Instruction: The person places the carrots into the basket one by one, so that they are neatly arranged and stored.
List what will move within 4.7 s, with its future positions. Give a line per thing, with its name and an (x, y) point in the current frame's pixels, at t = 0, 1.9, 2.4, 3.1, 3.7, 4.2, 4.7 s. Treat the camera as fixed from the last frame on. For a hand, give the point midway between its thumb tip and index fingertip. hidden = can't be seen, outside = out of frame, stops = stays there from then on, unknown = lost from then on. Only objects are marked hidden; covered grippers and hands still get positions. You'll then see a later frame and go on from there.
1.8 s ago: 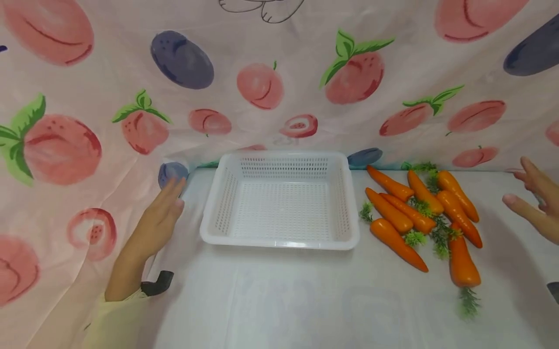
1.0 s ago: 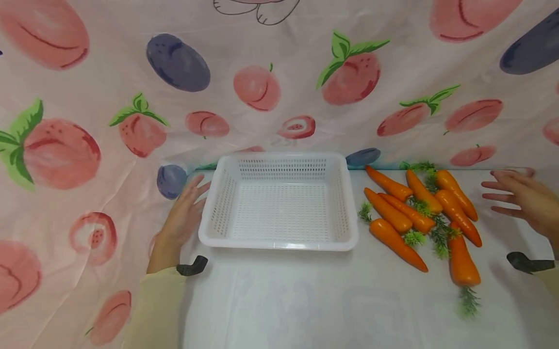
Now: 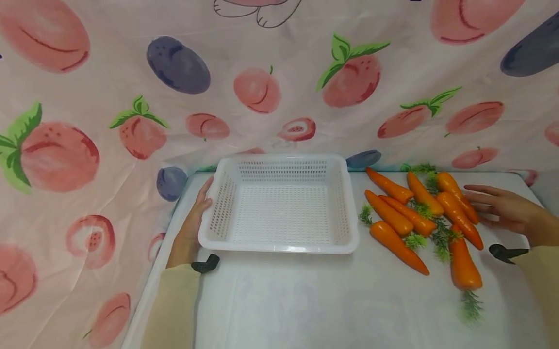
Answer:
orange toy carrot: (457, 196) hidden (465, 180) (455, 174) (424, 176) (397, 175) (376, 175)

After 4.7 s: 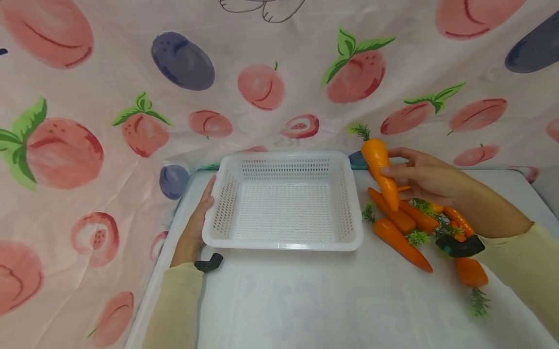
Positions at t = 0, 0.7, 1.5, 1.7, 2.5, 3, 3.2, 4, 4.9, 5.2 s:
orange toy carrot: (381, 172) (356, 172) (325, 171) (317, 170) (300, 175) (297, 176) (297, 176) (300, 175) (288, 234) (288, 234)
right hand: (384, 161) (357, 162) (325, 163) (318, 162) (302, 167) (298, 168) (297, 168) (301, 167) (302, 168) (306, 166)

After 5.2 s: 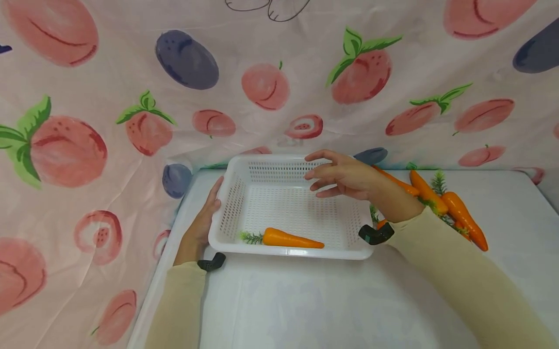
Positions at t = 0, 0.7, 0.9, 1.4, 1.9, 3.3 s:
right hand: (310, 166) (382, 148) (409, 149) (450, 159) (470, 172) (459, 204)

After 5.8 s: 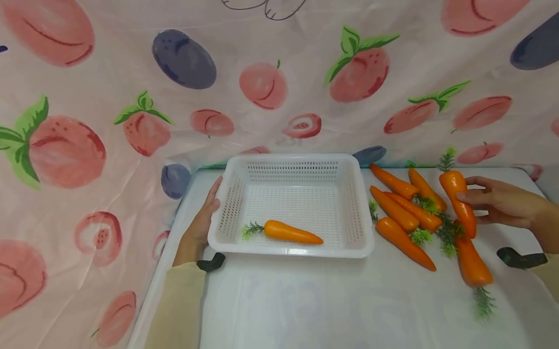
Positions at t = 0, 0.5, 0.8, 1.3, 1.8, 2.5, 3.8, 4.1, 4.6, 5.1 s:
orange toy carrot: hidden (445, 195) (433, 191) (418, 189) (392, 181) (365, 181) (318, 183) (314, 184) stops

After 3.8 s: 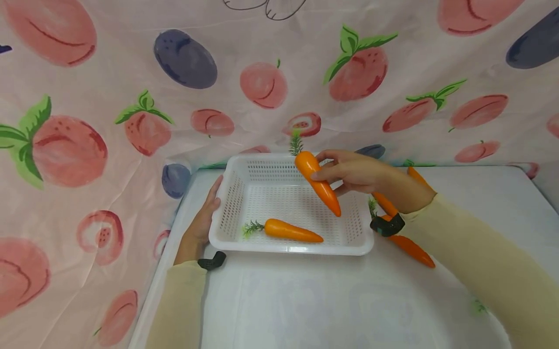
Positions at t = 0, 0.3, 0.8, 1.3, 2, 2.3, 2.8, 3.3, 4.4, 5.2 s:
orange toy carrot: (318, 181) (314, 182) (314, 183) (313, 183) (292, 213) stops
right hand: (313, 171) (309, 173) (308, 174) (308, 172) (308, 172) (315, 169) (359, 155) (414, 156) unknown

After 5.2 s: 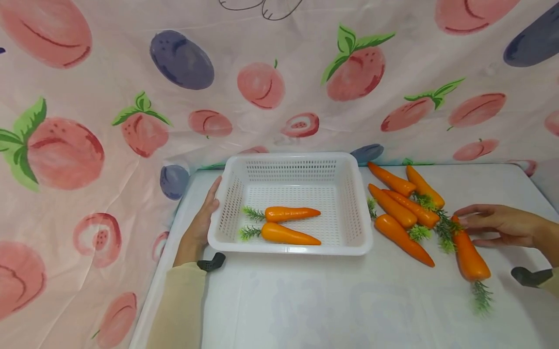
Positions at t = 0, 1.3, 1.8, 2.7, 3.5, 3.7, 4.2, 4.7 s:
orange toy carrot: (469, 254) (472, 249) (478, 226) (460, 200) (424, 195) (416, 190) (394, 187) (374, 183)
right hand: (453, 219) (457, 218) (462, 198) (454, 171) (425, 166) (415, 164) (390, 159) (368, 153)

